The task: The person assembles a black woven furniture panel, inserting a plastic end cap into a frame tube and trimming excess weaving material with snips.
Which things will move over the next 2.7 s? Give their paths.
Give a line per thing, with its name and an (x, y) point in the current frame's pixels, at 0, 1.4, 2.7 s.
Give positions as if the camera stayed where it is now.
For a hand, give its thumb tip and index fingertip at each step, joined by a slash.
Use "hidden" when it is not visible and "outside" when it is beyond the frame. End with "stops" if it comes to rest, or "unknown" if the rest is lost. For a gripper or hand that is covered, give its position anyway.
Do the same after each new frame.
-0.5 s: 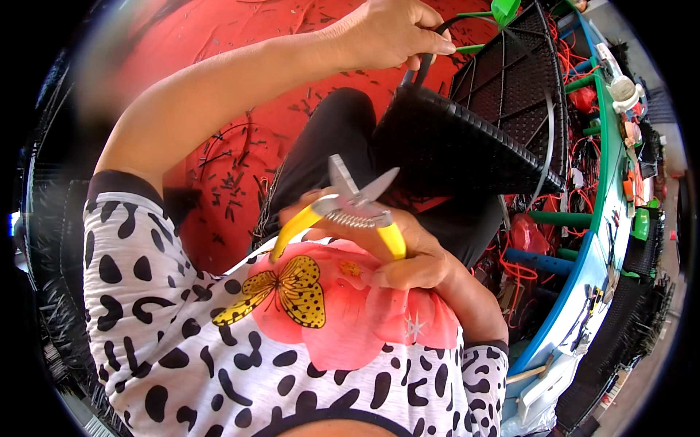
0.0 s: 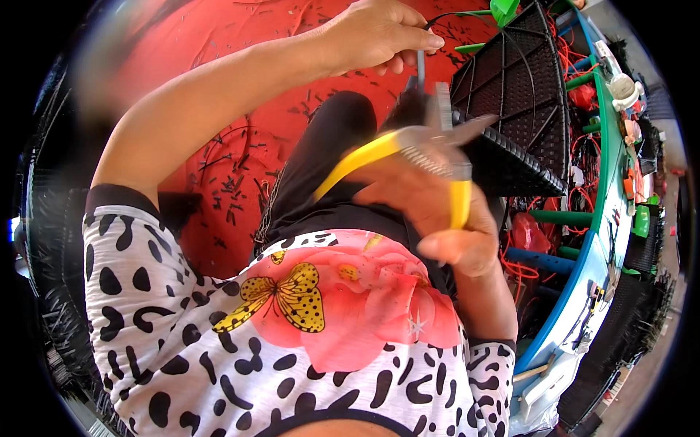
yellow-handled snips: (437, 147) (484, 126) (468, 99)
black woven furniture panel: (487, 126) (464, 119) (464, 122)
black plastic weaving strip: (440, 17) (461, 29) (456, 7)
left hand: (437, 41)/(421, 59) (435, 42)/(431, 45) (447, 43)/(448, 46)
right hand: (431, 253)/(381, 147) (453, 149)/(468, 123) (456, 128)/(472, 88)

